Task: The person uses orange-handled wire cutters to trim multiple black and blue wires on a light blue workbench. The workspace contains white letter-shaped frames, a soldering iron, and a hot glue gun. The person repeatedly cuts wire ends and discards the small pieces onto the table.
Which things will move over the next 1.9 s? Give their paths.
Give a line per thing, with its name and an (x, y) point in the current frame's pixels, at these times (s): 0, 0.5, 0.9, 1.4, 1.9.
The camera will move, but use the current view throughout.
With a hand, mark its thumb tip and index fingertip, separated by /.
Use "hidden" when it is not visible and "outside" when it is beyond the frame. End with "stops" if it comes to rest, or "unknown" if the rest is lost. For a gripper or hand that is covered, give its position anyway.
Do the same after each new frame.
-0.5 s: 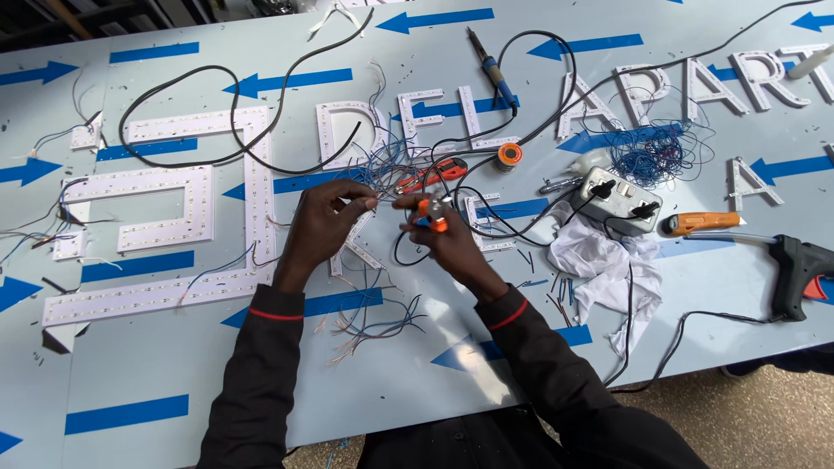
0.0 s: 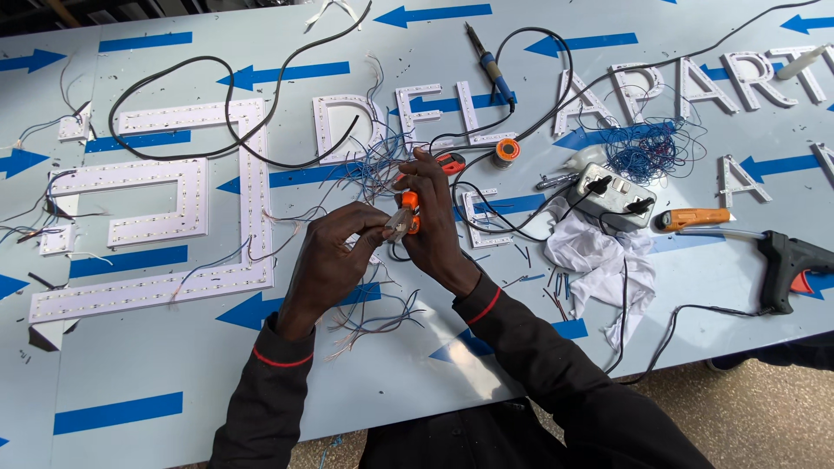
orange-handled wire cutters: (404, 218) (403, 218) (409, 216) (423, 237) (436, 215)
short thin wire piece: (384, 233) (382, 231) (388, 214) (382, 207) (408, 209)
left hand: (382, 230)/(395, 230) (383, 226)/(395, 221) (373, 213)/(394, 214) (359, 190)/(380, 200) (387, 207)/(406, 209)
right hand: (391, 209)/(393, 191) (396, 217)/(404, 198) (399, 216)/(403, 209) (408, 236)/(414, 227) (423, 238)/(420, 215)

